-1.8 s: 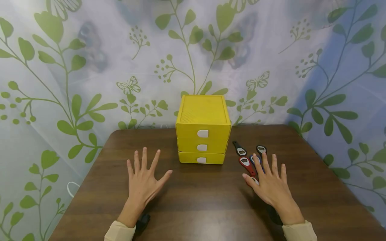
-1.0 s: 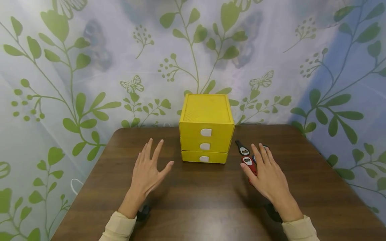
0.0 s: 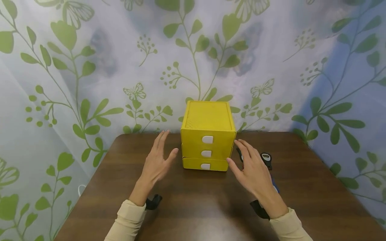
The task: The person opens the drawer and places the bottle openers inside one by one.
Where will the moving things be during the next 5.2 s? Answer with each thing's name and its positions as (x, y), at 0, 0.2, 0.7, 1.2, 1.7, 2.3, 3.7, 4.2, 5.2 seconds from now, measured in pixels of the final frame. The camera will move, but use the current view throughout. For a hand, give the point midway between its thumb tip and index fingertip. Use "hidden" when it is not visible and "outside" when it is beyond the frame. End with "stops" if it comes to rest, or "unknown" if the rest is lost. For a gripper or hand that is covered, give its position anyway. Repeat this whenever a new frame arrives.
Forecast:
left hand: (176, 140) (175, 135) (178, 129) (182, 122) (184, 118) (185, 115) (186, 118) (186, 119) unknown
right hand: (235, 151) (231, 150) (225, 147) (218, 142) (211, 138) (211, 136) (212, 140) (213, 143) (214, 151)

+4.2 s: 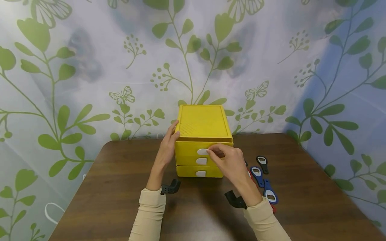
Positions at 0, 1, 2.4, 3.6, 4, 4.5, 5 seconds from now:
yellow top drawer with white handle: (203, 148) (204, 153) (206, 160) stops
right hand: (210, 152) (212, 161) (217, 176) (213, 179) (219, 176) (232, 167) (244, 158)

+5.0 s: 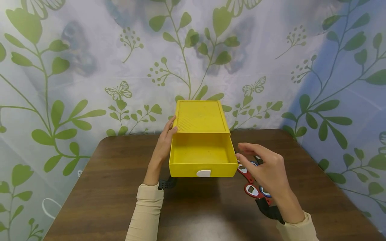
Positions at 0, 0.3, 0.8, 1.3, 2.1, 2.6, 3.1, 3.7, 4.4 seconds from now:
right hand: (242, 153) (247, 148) (253, 145) (255, 148) (255, 158) (255, 163) (255, 166) (255, 166) (256, 158)

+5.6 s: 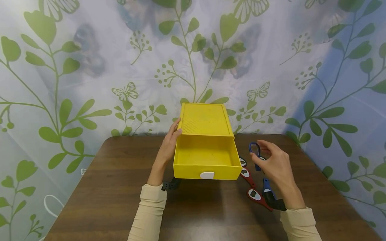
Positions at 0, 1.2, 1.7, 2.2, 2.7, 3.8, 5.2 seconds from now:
blue bottle opener: (256, 155) (247, 147) (241, 145) (235, 144) (230, 146) (220, 157) (220, 157)
right hand: (258, 148) (250, 139) (245, 138) (238, 137) (232, 140) (233, 141) (251, 145)

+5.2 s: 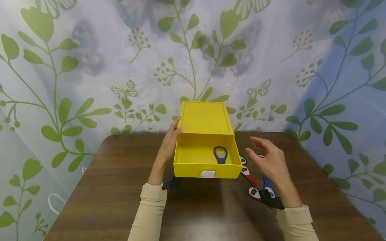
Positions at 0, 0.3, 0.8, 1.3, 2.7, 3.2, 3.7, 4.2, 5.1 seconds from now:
blue bottle opener: (268, 187) (268, 187) (268, 187) (268, 187) (269, 186) (269, 186) (269, 185) (268, 181) (261, 167)
right hand: (252, 144) (255, 147) (261, 153) (263, 161) (265, 177) (267, 179) (265, 178) (264, 169) (261, 156)

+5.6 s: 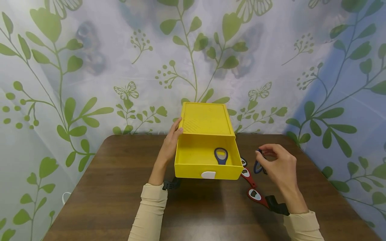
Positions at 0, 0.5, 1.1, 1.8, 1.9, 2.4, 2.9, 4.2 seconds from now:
blue bottle opener: (259, 163) (258, 157) (256, 151) (248, 144) (244, 144) (228, 143) (218, 146) (201, 155)
right hand: (262, 151) (267, 147) (268, 143) (258, 136) (255, 136) (235, 135) (221, 136) (215, 139)

